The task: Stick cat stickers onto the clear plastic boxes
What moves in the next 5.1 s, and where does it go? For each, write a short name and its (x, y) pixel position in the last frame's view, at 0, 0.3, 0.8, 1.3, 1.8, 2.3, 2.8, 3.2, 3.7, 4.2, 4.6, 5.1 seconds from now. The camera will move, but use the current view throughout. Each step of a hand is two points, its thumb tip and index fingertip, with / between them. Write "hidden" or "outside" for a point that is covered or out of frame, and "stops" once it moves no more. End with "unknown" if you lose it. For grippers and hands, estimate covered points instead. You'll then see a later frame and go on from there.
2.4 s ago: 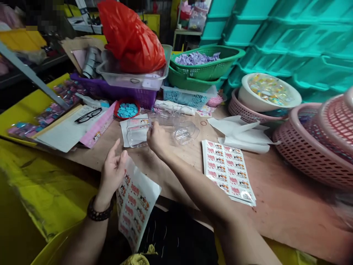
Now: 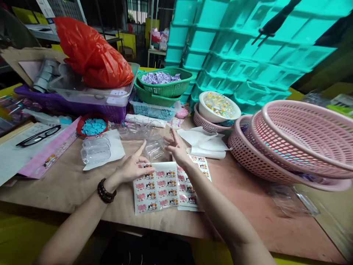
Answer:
cat sticker sheet: (156, 188) (155, 210) (149, 218) (153, 224) (154, 221) (152, 227) (153, 226) (153, 225) (156, 224) (153, 218) (151, 215) (163, 221)
clear plastic box: (154, 152) (153, 171) (153, 179) (153, 182) (153, 181) (153, 179) (152, 179) (152, 179) (151, 178) (152, 177) (155, 180) (155, 180)
clear plastic box: (156, 144) (151, 159) (152, 167) stops
cat sticker: (176, 125) (177, 131) (178, 143) (181, 159) (158, 177) (157, 180) (156, 180) (156, 180) (156, 179) (156, 180) (156, 177) (156, 177)
left hand: (154, 168)/(149, 170) (150, 191)/(144, 195) (148, 200)/(143, 203) (141, 221)/(135, 227) (140, 224)/(137, 230) (137, 223)/(136, 228) (137, 222)/(133, 229) (138, 222)/(135, 227) (142, 222)/(139, 226) (144, 215)/(147, 217) (147, 211)/(149, 212) (159, 208)/(158, 205)
right hand: (164, 145)/(169, 126) (163, 159)/(170, 140) (164, 174)/(173, 158) (173, 183)/(178, 165) (152, 172)/(160, 177) (151, 174)/(158, 177) (151, 174)/(157, 176) (151, 175)/(158, 177) (154, 175)/(157, 177) (161, 174)/(171, 169) (154, 214)/(158, 213) (163, 209)/(165, 211)

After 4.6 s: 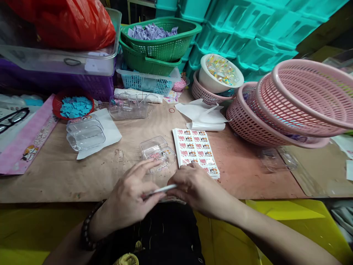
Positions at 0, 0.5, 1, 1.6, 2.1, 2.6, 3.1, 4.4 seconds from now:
cat sticker sheet: (164, 193) (177, 196) (175, 207) (151, 184) (150, 184) (151, 186) (147, 188) (145, 192)
cat sticker: hidden hidden (172, 198) (152, 142) stops
left hand: (160, 190)/(162, 190) (171, 186)/(169, 182) (161, 187)/(162, 189) (142, 177)/(145, 176) (143, 173)/(144, 176) (146, 174)/(145, 178) (143, 172)/(144, 178) (147, 176)/(150, 174)
right hand: (168, 193)/(172, 190) (177, 186)/(178, 187) (194, 187)/(181, 190) (154, 140)/(159, 140) (157, 141)/(160, 141) (156, 140)/(160, 141) (164, 133)/(173, 130) (171, 144)/(163, 140)

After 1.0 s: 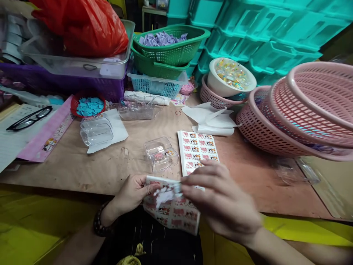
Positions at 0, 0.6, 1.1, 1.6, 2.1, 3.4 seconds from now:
cat sticker sheet: (172, 205) (151, 181) (151, 181) (151, 183) (148, 185) (145, 189)
cat sticker: (168, 194) (155, 142) (156, 142) stops
left hand: (161, 185)/(162, 188) (143, 173)/(146, 173) (144, 170)/(145, 173) (147, 171)/(146, 175) (145, 170)/(146, 176) (148, 174)/(151, 172)
right hand: (191, 185)/(178, 186) (157, 140)/(162, 140) (160, 140)/(163, 141) (160, 140)/(163, 141) (168, 134)/(176, 131) (174, 145)/(166, 141)

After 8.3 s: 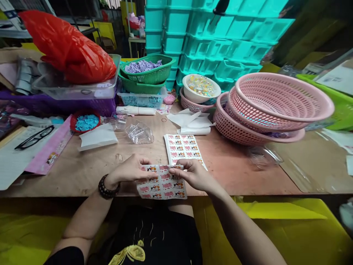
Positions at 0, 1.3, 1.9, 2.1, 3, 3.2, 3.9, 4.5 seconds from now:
cat sticker sheet: (162, 182) (139, 167) (142, 171) (142, 173) (149, 196) (149, 193) (148, 194) (148, 189)
clear plastic box: hidden (145, 137) (147, 141) (150, 149) (148, 160) (147, 160) stops
cat sticker: hidden (156, 115) (161, 118) (164, 121) (144, 154) (143, 153) (142, 153) (145, 156)
left hand: (158, 176)/(155, 171) (138, 157)/(135, 158) (142, 159)/(139, 160) (140, 162)/(136, 163) (138, 192)/(138, 195) (137, 191)/(138, 194) (137, 191)/(138, 193) (140, 185)/(136, 189)
right hand: (168, 170)/(177, 177) (158, 136)/(157, 118) (156, 143)/(159, 121) (161, 144)/(164, 123) (147, 151)/(154, 155) (141, 151)/(151, 153) (140, 152)/(149, 154) (148, 154)/(150, 157)

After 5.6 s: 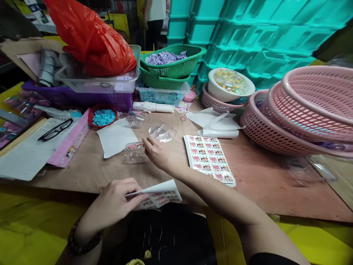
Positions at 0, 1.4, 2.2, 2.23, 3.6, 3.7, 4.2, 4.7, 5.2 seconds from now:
cat sticker sheet: (156, 196) (178, 198) (151, 210) (153, 211) (145, 202) (147, 202) (150, 202) (151, 201) (152, 198)
clear plastic box: (136, 153) (137, 146) stops
clear plastic box: (162, 132) (162, 132) (168, 132) (167, 135) (166, 161) (166, 159) (163, 162) (167, 160) (166, 159)
clear plastic box: (164, 136) (164, 136) (166, 144) (166, 147) (172, 172) (172, 171) (171, 175) (175, 171) (175, 171)
cat sticker: (135, 148) (133, 141) stops
cat sticker: hidden (170, 177) (186, 112) (186, 114) (198, 146) (198, 145) (180, 139) (186, 141) (164, 151)
left hand: (143, 195)/(141, 202) (170, 177)/(165, 179) (146, 164)/(152, 164) (150, 163)/(154, 160) (166, 168)/(165, 159) (167, 168)/(164, 157) (168, 168)/(164, 155) (167, 169)/(163, 154) (165, 167)/(162, 152)
right hand: (149, 147)/(144, 144) (180, 174)/(176, 182) (171, 132)/(182, 116) (170, 136)/(182, 122) (186, 165)/(199, 146) (186, 165)/(201, 144) (173, 162)/(180, 134) (188, 140)/(190, 140) (167, 153)/(174, 152)

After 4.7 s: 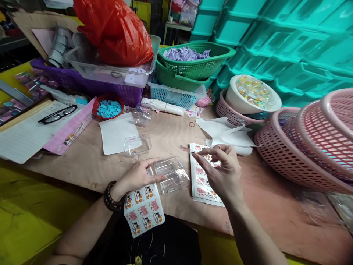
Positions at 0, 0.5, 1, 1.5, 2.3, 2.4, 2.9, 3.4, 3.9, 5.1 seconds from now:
cat sticker sheet: (143, 210) (144, 207) (144, 206) (144, 207) (147, 204) (147, 205) (148, 205) (143, 204) (134, 198) (161, 225)
clear plastic box: (168, 167) (166, 166) (166, 166) (166, 166) (166, 166) (166, 167) (167, 165) (168, 134) (137, 142) (137, 142)
cat sticker: (194, 153) (167, 161) (166, 162) (166, 162) (165, 163) (166, 164) (168, 163) (167, 128) (136, 139) (136, 139)
left hand: (166, 178)/(164, 159) (164, 175)/(163, 157) (164, 175)/(164, 157) (164, 175)/(164, 157) (162, 167)/(164, 158) (162, 165)/(164, 158) (164, 163)/(165, 158) (143, 162)/(145, 157) (122, 160)/(117, 178) (157, 210)/(150, 204)
right hand: (196, 152)/(198, 152) (169, 163)/(177, 161) (166, 161)/(174, 161) (167, 160)/(175, 159) (167, 161)/(175, 161) (168, 161)/(174, 161) (175, 157)/(185, 151) (176, 135)/(173, 134) (142, 182)/(143, 167) (186, 210)/(176, 216)

